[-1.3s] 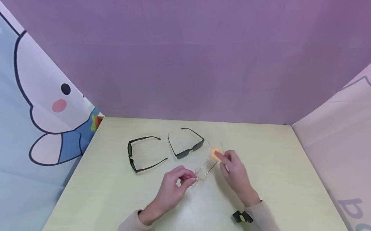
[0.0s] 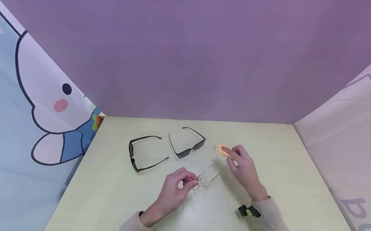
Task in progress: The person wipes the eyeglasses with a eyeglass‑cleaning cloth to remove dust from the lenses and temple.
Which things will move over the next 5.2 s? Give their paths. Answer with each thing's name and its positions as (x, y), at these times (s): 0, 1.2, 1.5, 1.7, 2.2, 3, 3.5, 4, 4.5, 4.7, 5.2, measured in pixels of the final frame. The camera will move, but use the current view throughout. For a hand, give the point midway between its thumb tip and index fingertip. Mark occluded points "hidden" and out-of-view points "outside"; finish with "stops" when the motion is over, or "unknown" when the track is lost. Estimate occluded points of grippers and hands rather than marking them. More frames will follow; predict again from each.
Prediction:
thin gold wire-frame eyeglasses: (207, 174) (207, 167) (210, 165) (209, 164) (209, 163) (209, 163) (209, 163) (211, 163) (218, 162) (222, 161) (226, 159)
orange cleaning cloth: (223, 150) (216, 162) (229, 151) (229, 151) (231, 147) (229, 152) (227, 159) (230, 162) (240, 161) (245, 161) (251, 162)
left hand: (197, 183) (195, 179) (194, 178) (193, 177) (194, 178) (193, 175) (193, 173) (193, 166) (200, 160) (204, 159) (209, 158)
right hand: (226, 153) (218, 164) (230, 153) (229, 154) (230, 148) (230, 153) (228, 161) (230, 164) (239, 162) (244, 162) (250, 164)

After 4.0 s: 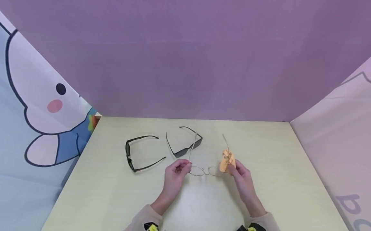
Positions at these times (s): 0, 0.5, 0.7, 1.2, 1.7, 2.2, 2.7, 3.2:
thin gold wire-frame eyeglasses: (208, 162) (215, 161) (219, 160) (224, 158) stops
orange cleaning cloth: (227, 161) (237, 160) (242, 159) (248, 161) (245, 162) (241, 164) (227, 172) (215, 186)
left hand: (190, 165) (198, 159) (202, 159) (206, 158) (206, 156) (206, 155) (198, 162) (191, 166)
right hand: (227, 163) (236, 160) (241, 161) (247, 162) (244, 163) (240, 165) (225, 173) (213, 181)

